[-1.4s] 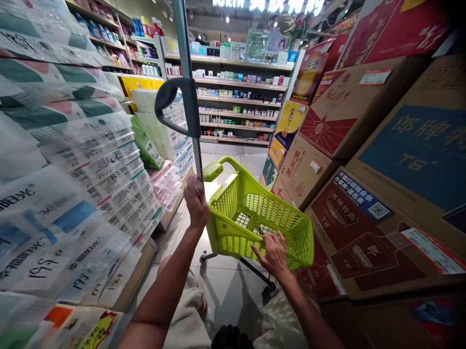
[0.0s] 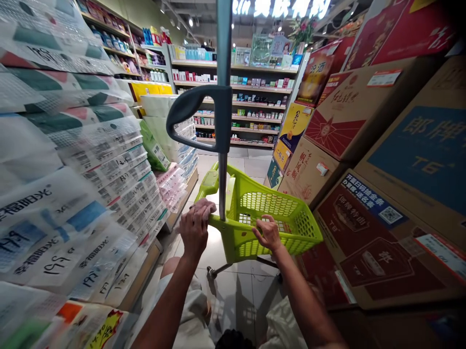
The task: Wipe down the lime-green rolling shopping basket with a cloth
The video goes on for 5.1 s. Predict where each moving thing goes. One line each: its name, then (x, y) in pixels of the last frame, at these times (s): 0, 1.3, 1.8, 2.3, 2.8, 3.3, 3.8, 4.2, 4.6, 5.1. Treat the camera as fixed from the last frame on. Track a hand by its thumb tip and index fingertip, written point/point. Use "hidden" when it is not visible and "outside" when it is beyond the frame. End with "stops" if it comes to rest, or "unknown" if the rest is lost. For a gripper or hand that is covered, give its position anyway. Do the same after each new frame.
lime-green rolling shopping basket: (256, 215) (254, 205) (252, 209) (249, 203) (247, 203) (251, 201) (258, 198) (261, 199) (256, 200) (252, 199)
pale pink cloth: (204, 207) (221, 230) (206, 219) (206, 213) (202, 196) (208, 186) (232, 207) (237, 209) (220, 200) (214, 197)
left hand: (206, 218)/(207, 209) (209, 216)/(222, 214) (204, 215)/(200, 206) (210, 216)/(209, 206) (204, 199)/(204, 193) (214, 193)/(217, 190) (249, 195)/(246, 200) (251, 200)/(250, 201) (221, 192)/(223, 191) (210, 186)/(212, 185)
right hand: (253, 226)/(257, 232) (257, 219)/(258, 228) (263, 222)/(261, 230) (238, 248)/(235, 229) (242, 249)/(225, 227) (272, 245)/(254, 236) (276, 221)/(268, 227) (280, 226)/(272, 231) (287, 223)/(280, 230) (260, 217)/(264, 228)

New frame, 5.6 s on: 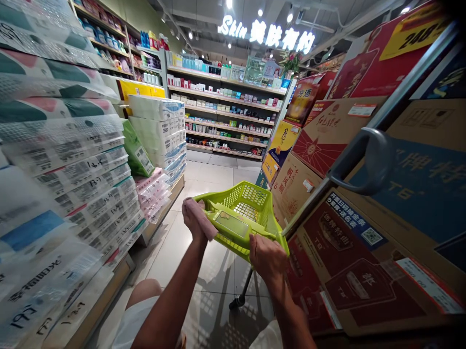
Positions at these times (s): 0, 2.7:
right hand: (252, 235)/(256, 247) (249, 242)/(245, 231)

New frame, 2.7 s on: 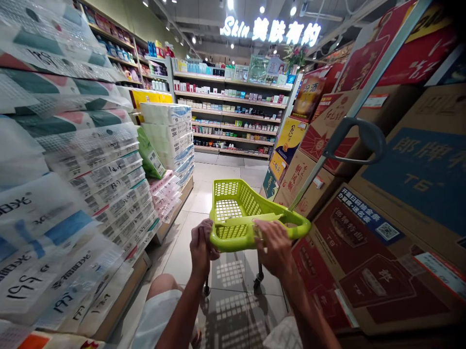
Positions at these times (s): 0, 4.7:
right hand: (258, 236)/(254, 226) (284, 251)/(283, 257)

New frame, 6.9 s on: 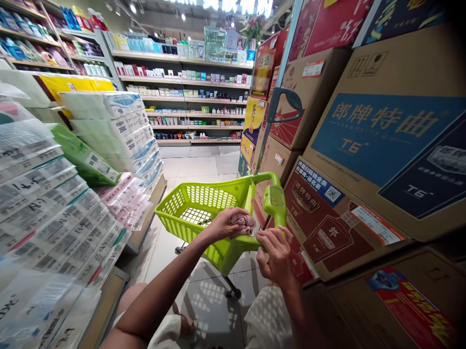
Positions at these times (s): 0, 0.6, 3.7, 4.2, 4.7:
pale pink cloth: (244, 224) (251, 186) hidden hidden hidden
left hand: (242, 228)/(249, 217) (251, 187)/(252, 182) unknown
right hand: (261, 249)/(255, 241) (261, 242)/(258, 238) (249, 241)/(248, 228) stops

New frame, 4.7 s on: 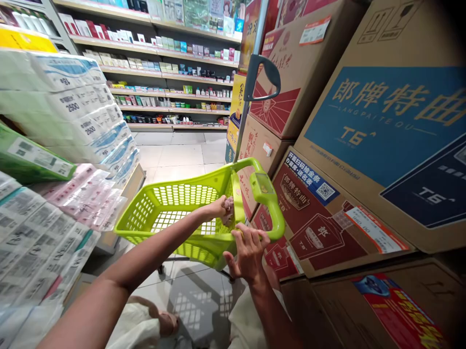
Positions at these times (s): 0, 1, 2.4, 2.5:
lime-green rolling shopping basket: (195, 213) (187, 226) (192, 234) (192, 235)
pale pink cloth: hidden (220, 234) (185, 250) (145, 254)
right hand: (227, 253)/(231, 234) (233, 252)/(235, 228) (210, 257)/(207, 248) (210, 257)/(206, 251)

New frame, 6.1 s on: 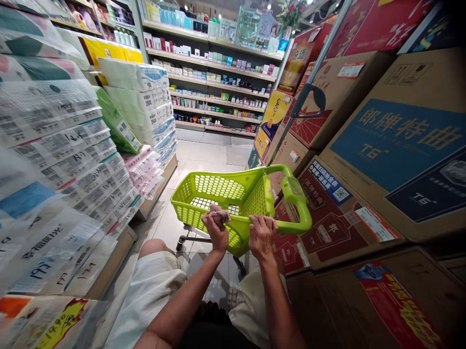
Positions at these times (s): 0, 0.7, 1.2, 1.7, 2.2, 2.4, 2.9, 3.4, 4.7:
pale pink cloth: (218, 214) (238, 234) (252, 237) (245, 218) (225, 217) (212, 214) (201, 214) (211, 218) (177, 217)
left hand: (219, 228)/(218, 218) (234, 236)/(239, 232) (247, 240)/(253, 235) (239, 227)/(246, 224) (214, 225)/(225, 215) (205, 224)/(212, 213) (196, 224)/(199, 212) (202, 228)/(210, 216) (175, 225)/(180, 214)
right hand: (252, 226)/(248, 218) (277, 225)/(269, 219) (278, 227)/(269, 221) (283, 229)/(269, 223) (275, 221)/(266, 217) (252, 223)/(243, 218) (230, 216)/(231, 221) (236, 213)/(233, 217) (220, 217)/(223, 223)

